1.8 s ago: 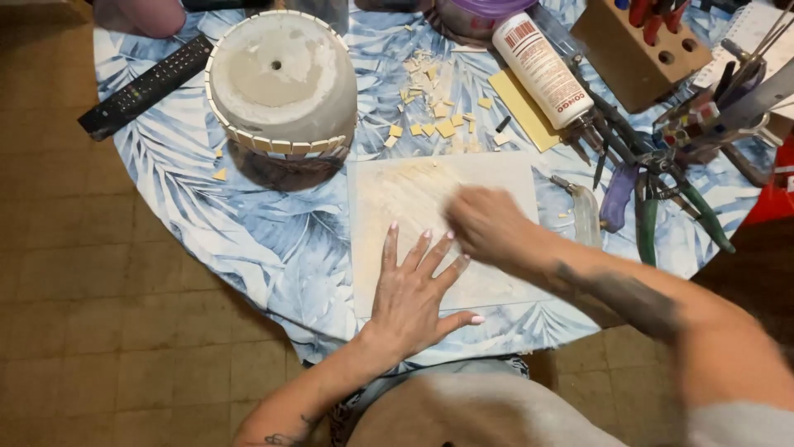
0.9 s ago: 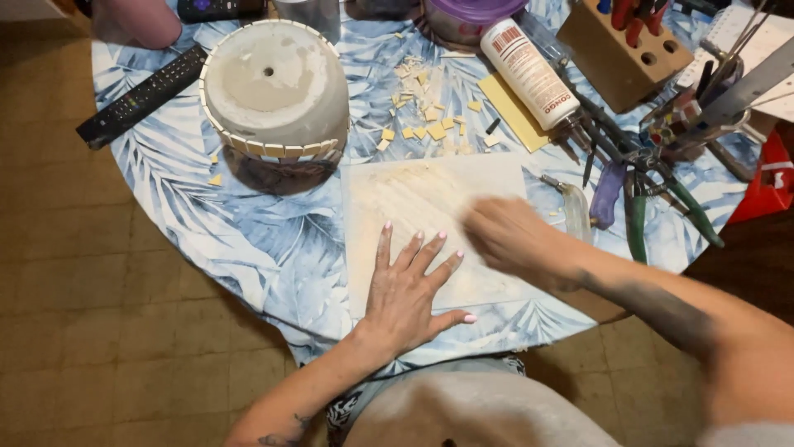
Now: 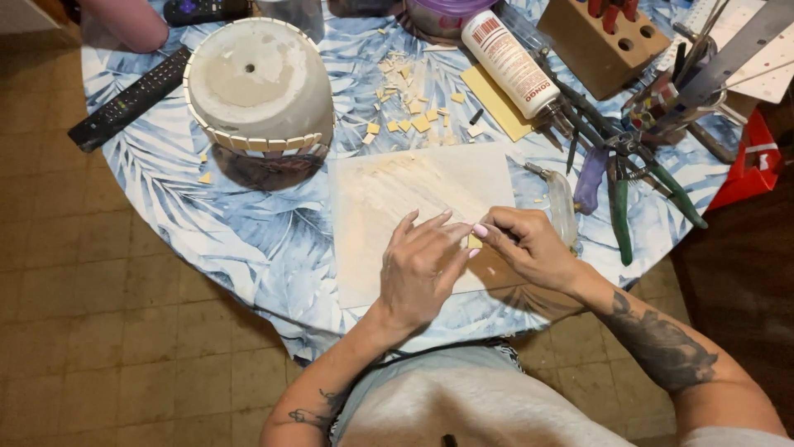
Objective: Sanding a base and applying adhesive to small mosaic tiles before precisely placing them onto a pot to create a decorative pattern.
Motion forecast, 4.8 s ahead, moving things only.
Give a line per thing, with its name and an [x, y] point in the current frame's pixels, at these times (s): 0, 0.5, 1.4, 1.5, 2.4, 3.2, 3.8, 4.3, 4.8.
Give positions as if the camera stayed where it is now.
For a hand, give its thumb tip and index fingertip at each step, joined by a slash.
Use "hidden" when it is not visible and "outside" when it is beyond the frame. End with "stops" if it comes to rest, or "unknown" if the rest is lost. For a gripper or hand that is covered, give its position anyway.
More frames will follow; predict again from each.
left hand: [469, 250]/[472, 226] [466, 282]/[454, 238] [464, 306]/[445, 248] [464, 304]/[445, 249] [465, 312]/[446, 247] [469, 291]/[452, 243] [465, 257]/[472, 228] [465, 257]/[459, 228] [455, 300]/[441, 249]
right hand: [474, 227]/[489, 247] [484, 240]/[496, 248] [464, 232]/[471, 231] [411, 197]/[418, 195] [459, 228]/[466, 230] [508, 251]/[514, 255] [475, 229]/[483, 249] [467, 235]/[475, 257] [437, 219]/[447, 220]

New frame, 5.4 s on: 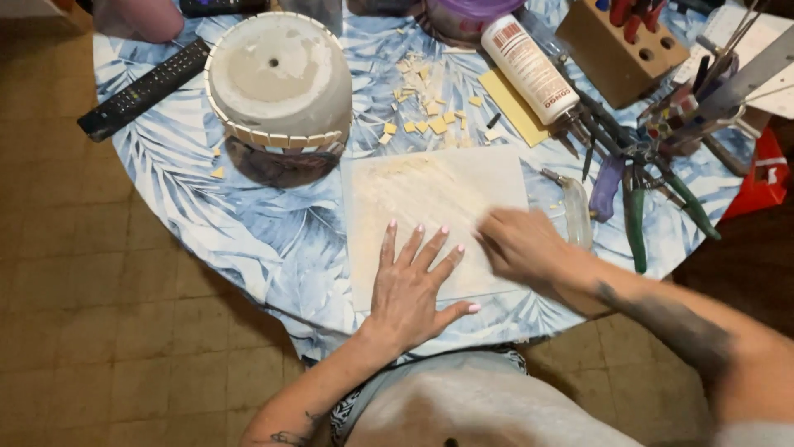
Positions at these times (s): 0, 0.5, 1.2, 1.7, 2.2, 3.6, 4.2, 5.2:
small yellow mosaic tile: hidden hidden hidden hidden [502, 238] [499, 250] [483, 231] [480, 233]
white glue bottle with red lettering: [530, 71] [530, 71] [530, 71] [530, 71] [530, 71] [530, 71] [530, 71] [652, 143]
left hand: [482, 311]/[463, 252] [484, 315]/[463, 254] [483, 315]/[464, 252] [481, 313]/[463, 253] [492, 257]/[507, 217] [499, 266]/[501, 238] [486, 243]/[478, 231] [475, 242]/[466, 226]
right hand: [479, 240]/[490, 240] [513, 260]/[524, 261] [515, 268]/[525, 267] [502, 245]/[508, 249] [508, 237]/[519, 265] [500, 247]/[501, 270] [497, 228]/[488, 218] [579, 215]/[643, 119]

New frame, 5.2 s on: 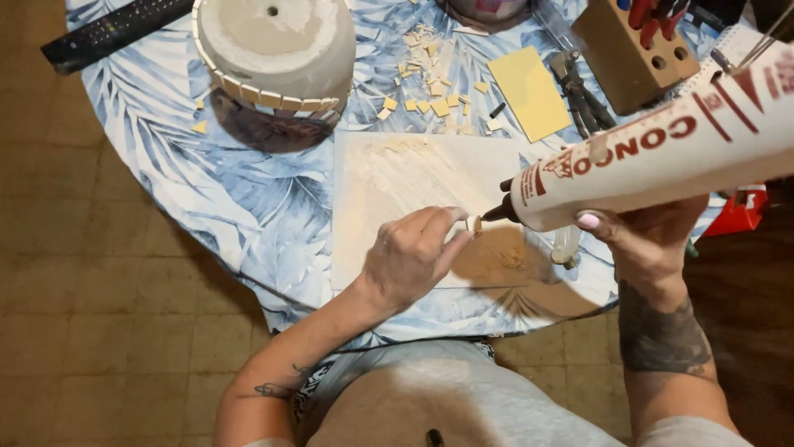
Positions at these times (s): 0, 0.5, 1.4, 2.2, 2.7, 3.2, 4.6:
white glue bottle with red lettering: [664, 151] [655, 167] [651, 183] [655, 183] [656, 181] [654, 178] [532, 77]
left hand: [468, 232]/[461, 214] [467, 235]/[459, 220] [468, 234]/[455, 222] [467, 239]/[458, 225] [469, 236]/[459, 226] [470, 242]/[458, 231] [437, 259]/[428, 250]
right hand: [577, 216]/[661, 125] [577, 218]/[691, 170] [567, 230]/[682, 202] [602, 222]/[624, 190] [576, 219]/[654, 191] [591, 189]/[592, 216] [495, 190]/[496, 158]

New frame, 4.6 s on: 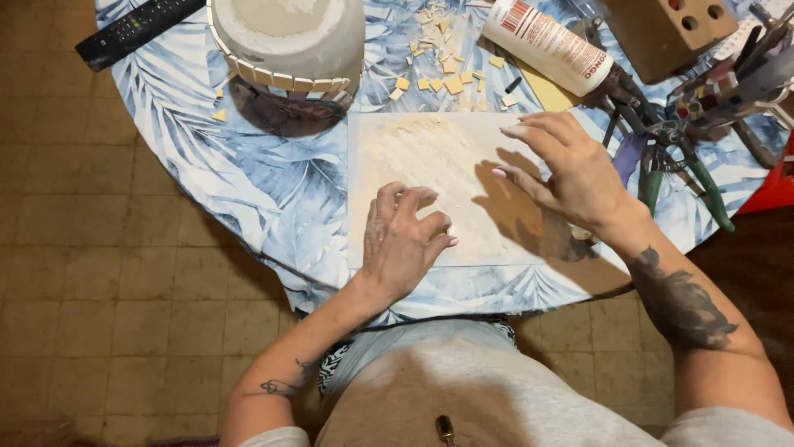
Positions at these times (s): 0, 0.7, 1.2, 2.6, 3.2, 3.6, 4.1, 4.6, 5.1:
small yellow mosaic tile: hidden [449, 234] [449, 234] [449, 234] [449, 234] [449, 234] [449, 234] [455, 232] [467, 229]
gray pot with mosaic pattern: [285, 45] [285, 45] [285, 45] [307, 22] [390, 132] [402, 137] [392, 142] [393, 158] [410, 171]
left hand: [451, 238]/[441, 229] [410, 114]/[469, 93] [178, 132]/[155, 73] [327, 91]/outside [369, 175]/[337, 120] [384, 202]/[365, 163] [363, 225]/[373, 188] [372, 227]/[371, 228] [383, 247]/[375, 221]
right hand: [508, 166]/[509, 132] [447, 185]/[440, 103] outside outside [438, 44]/[428, 78] [477, 16]/[442, 80] [485, 161]/[482, 134] [458, 239]/[462, 226] [474, 251]/[479, 218]

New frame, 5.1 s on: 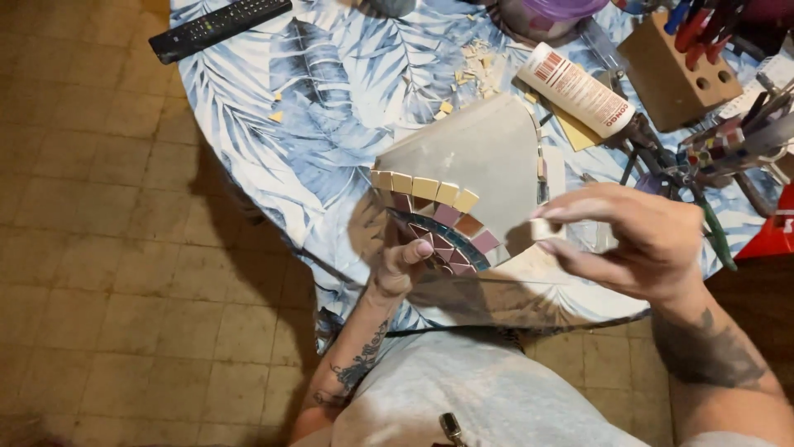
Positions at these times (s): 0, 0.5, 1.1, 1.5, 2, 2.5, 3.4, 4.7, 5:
small yellow mosaic tile: [542, 230] [503, 211] [507, 226] [518, 238] [519, 240] [523, 243] [530, 250] [520, 243] [520, 244]
gray pot with mosaic pattern: [462, 184] [464, 186] [480, 194] [488, 202] stops
left hand: [431, 252]/[428, 225] [438, 264]/[430, 243] [446, 258]/[469, 221] [449, 269]/[482, 235] [455, 267]/[474, 227] [444, 276]/[451, 260] [443, 283]/[449, 271] [447, 266]/[459, 228] [451, 266]/[464, 221]
right hand: [544, 251]/[553, 221] [519, 227]/[513, 206] [528, 240]/[500, 232] [544, 264]/[514, 248] [556, 270]/[522, 252] [556, 268]/[530, 256] [543, 259]/[546, 243] [536, 310]/[520, 253] [540, 311]/[519, 253]

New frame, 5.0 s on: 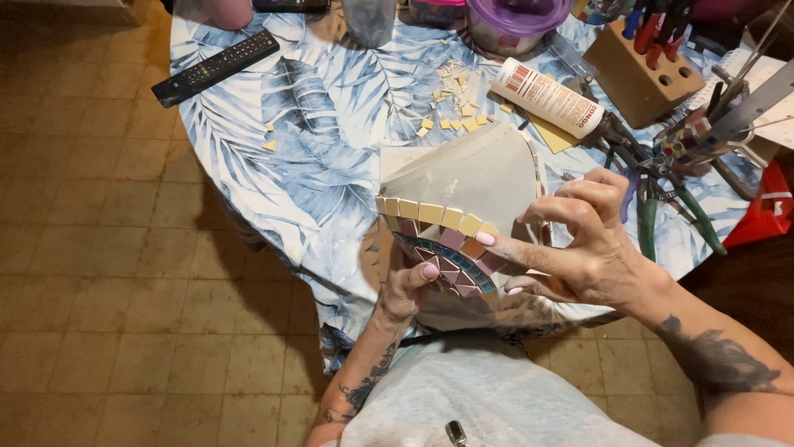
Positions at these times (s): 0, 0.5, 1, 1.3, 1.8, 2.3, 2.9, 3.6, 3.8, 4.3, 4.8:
left hand: [436, 264]/[446, 221] [437, 264]/[449, 223] [441, 286]/[436, 266] [442, 281]/[443, 270] [445, 276]/[451, 252] [450, 270]/[461, 227] [444, 287]/[449, 271] [449, 266]/[439, 222] stops
right hand: [511, 292]/[487, 239] [511, 276]/[487, 244] [580, 267]/[554, 200] [497, 290]/[484, 211] [470, 264]/[482, 242] [490, 320]/[493, 247] [508, 297]/[497, 233] [485, 236]/[505, 215] stops

